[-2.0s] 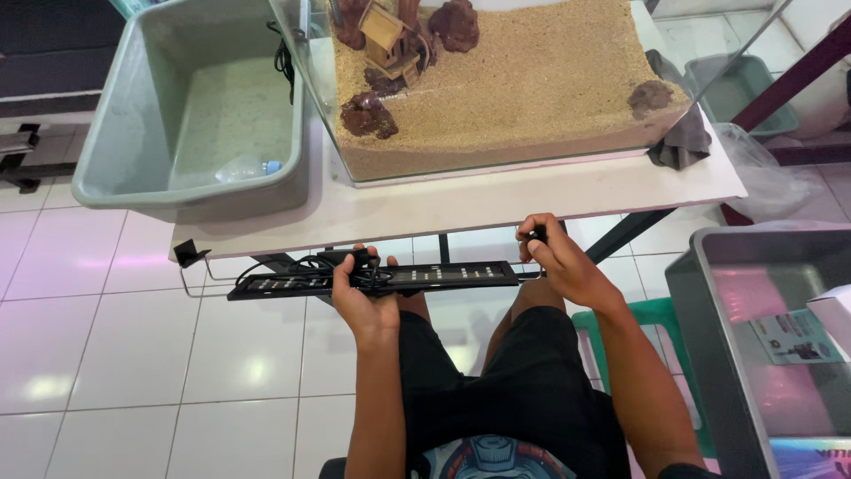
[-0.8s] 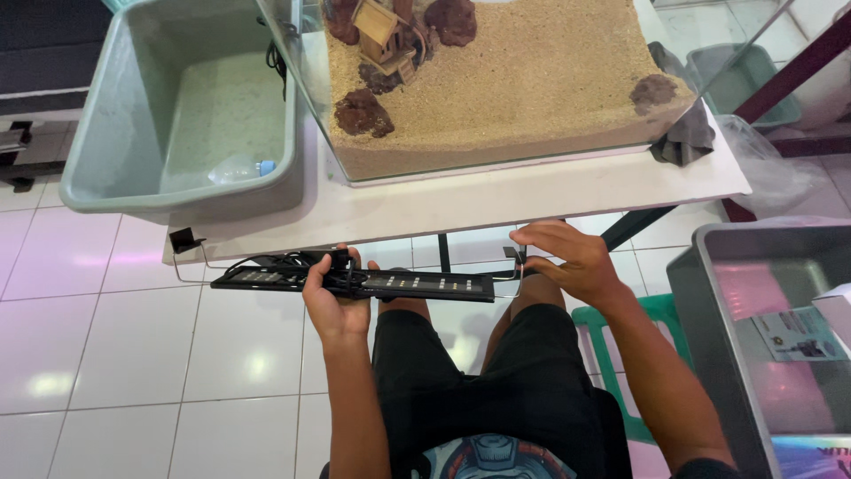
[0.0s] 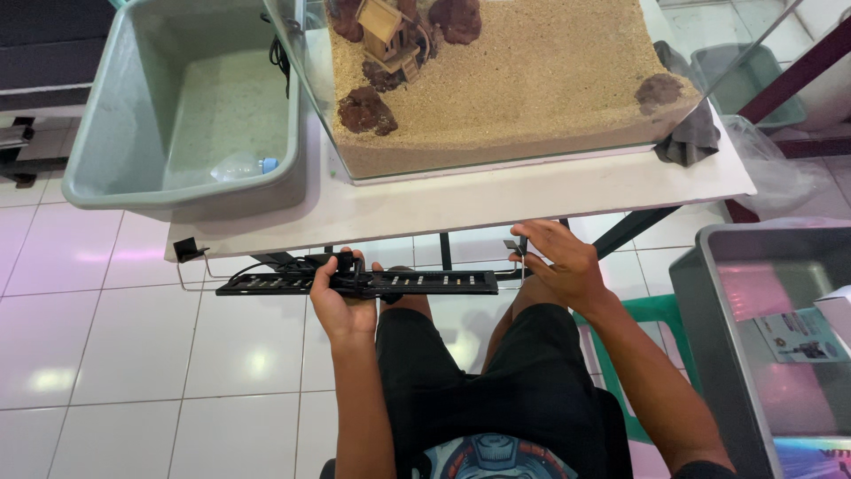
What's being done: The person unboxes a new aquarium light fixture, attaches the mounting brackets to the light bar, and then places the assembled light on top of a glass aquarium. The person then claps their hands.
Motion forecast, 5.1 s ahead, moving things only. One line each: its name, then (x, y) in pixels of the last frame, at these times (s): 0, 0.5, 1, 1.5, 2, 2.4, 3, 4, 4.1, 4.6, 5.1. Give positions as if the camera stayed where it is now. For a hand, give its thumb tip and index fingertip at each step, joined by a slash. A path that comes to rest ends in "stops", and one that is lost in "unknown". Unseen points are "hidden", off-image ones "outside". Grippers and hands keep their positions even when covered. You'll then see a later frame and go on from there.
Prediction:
black LED aquarium light bar with brackets and cord: (358, 282) (359, 285) (359, 285) (366, 288) (399, 296) (408, 291) (438, 284) (499, 264) (510, 264) (533, 265) (535, 265)
left hand: (335, 260)/(337, 257) (339, 261)/(340, 258) (340, 262)/(342, 258) (350, 269)/(341, 263) (393, 270)/(389, 252) (398, 276)/(404, 250) (440, 276)/(403, 235) (319, 253)/(316, 200) (351, 265)/(331, 203) (397, 302)/(358, 223) (399, 304)/(363, 230)
right hand: (516, 256)/(515, 227) (516, 256)/(515, 228) (516, 257)/(518, 229) (515, 269)/(507, 224) (403, 340)/(375, 275) (435, 316)/(396, 248) (463, 300)/(419, 238) (529, 285)/(494, 214) (534, 287)/(497, 216) (553, 280)/(512, 226) (550, 280)/(505, 226)

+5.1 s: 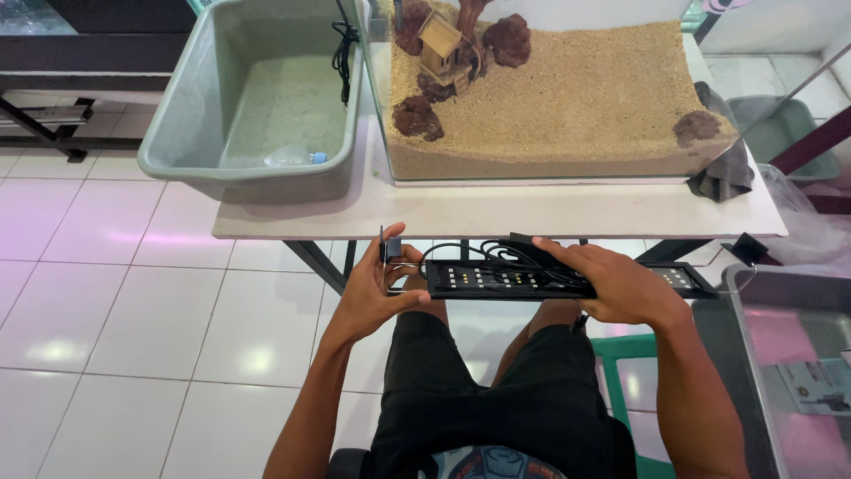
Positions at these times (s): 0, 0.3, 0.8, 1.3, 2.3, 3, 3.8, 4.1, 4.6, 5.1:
black LED aquarium light bar with brackets and cord: (565, 281) (564, 280) (478, 289) (476, 293) (506, 255) (564, 229) (608, 105) outside outside outside
left hand: (431, 303)/(403, 230) (430, 297)/(385, 226) (469, 299)/(451, 218) (434, 269)/(429, 236) (454, 252)/(439, 221) (431, 247)/(426, 230) (385, 136)/(392, 103) (350, 73)/(370, 35) outside outside
right hand: (578, 298)/(538, 241) (576, 298)/(534, 240) (509, 327)/(478, 260) (496, 327)/(485, 272) (522, 312)/(498, 249) (600, 261)/(567, 197) (634, 139)/(582, 66) (698, 50)/outside outside outside

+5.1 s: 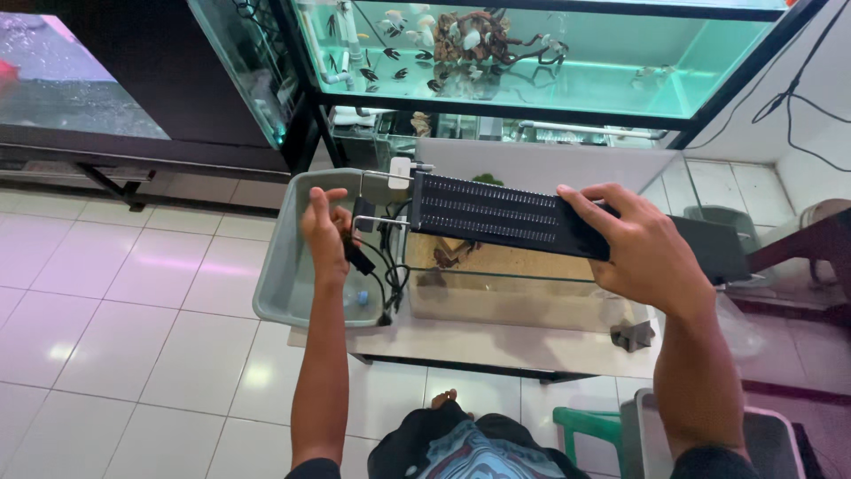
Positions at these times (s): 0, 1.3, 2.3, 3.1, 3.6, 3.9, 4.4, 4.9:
left hand: (309, 196)/(346, 197) (412, 240)/(372, 149) (408, 233)/(398, 203) (403, 231)/(406, 196) (441, 231)/(430, 186) (480, 245)/(482, 188) stops
right hand: (593, 250)/(562, 191) (586, 244)/(568, 183) (577, 250)/(547, 203) (576, 247)/(547, 201) (579, 245)/(544, 201) (582, 242)/(542, 199) (642, 258)/(651, 198) (681, 268)/(691, 216)

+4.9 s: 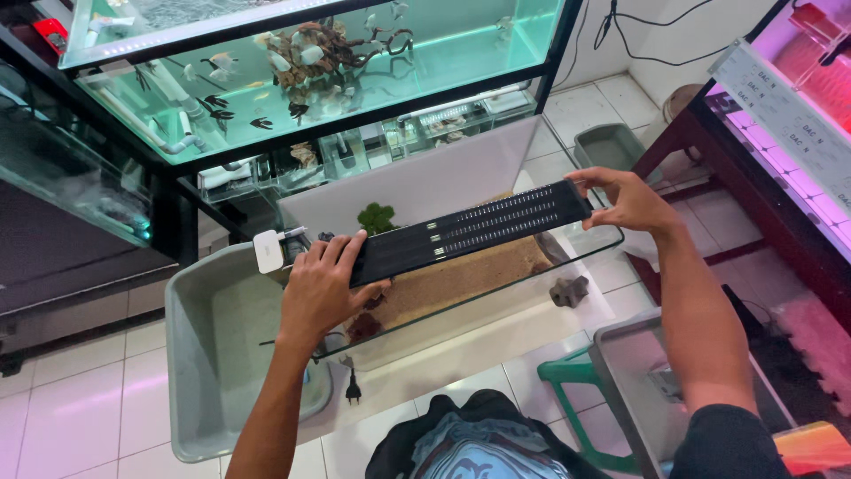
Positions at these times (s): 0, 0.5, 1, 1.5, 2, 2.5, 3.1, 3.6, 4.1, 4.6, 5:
left hand: (386, 287)/(364, 233) (385, 282)/(365, 229) (388, 284)/(367, 230) (374, 288)/(350, 235) (330, 293)/(321, 251) (336, 290)/(323, 248) (339, 289)/(325, 248) (307, 292)/(296, 249) (297, 310)/(279, 275) (312, 293)/(282, 275) (310, 286)/(286, 268)
right hand: (578, 228)/(567, 176) (579, 218)/(566, 169) (578, 220)/(566, 174) (574, 227)/(566, 176) (580, 208)/(565, 173) (581, 208)/(577, 159) (582, 202)/(572, 167) (593, 199)/(582, 161) (585, 205)/(590, 178) (579, 200)/(589, 184) (578, 196)/(583, 200)

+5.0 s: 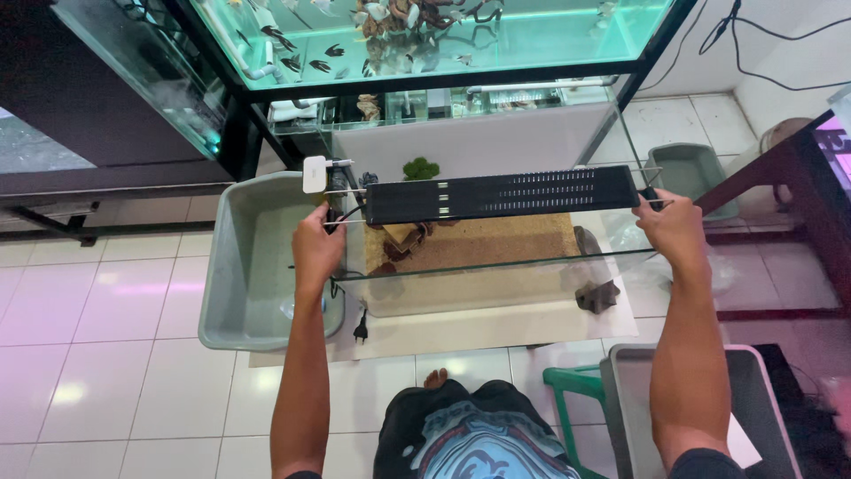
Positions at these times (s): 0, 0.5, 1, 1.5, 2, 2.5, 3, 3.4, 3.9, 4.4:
left hand: (346, 222)/(329, 200) (349, 221)/(318, 195) (444, 240)/(417, 180) (421, 221)/(403, 173) (448, 226)/(433, 172) (470, 280)/(488, 173) (437, 246)/(474, 172) (505, 318)/(487, 249) (493, 383)/(479, 317) (498, 416)/(489, 339)
right hand: (635, 197)/(639, 204) (636, 193)/(656, 177) (558, 223)/(588, 166) (567, 204)/(574, 162) (562, 225)/(580, 161) (523, 266)/(509, 200) (471, 287)/(478, 219) (512, 297)/(504, 237) (490, 354)/(486, 305) (492, 371)/(492, 327)

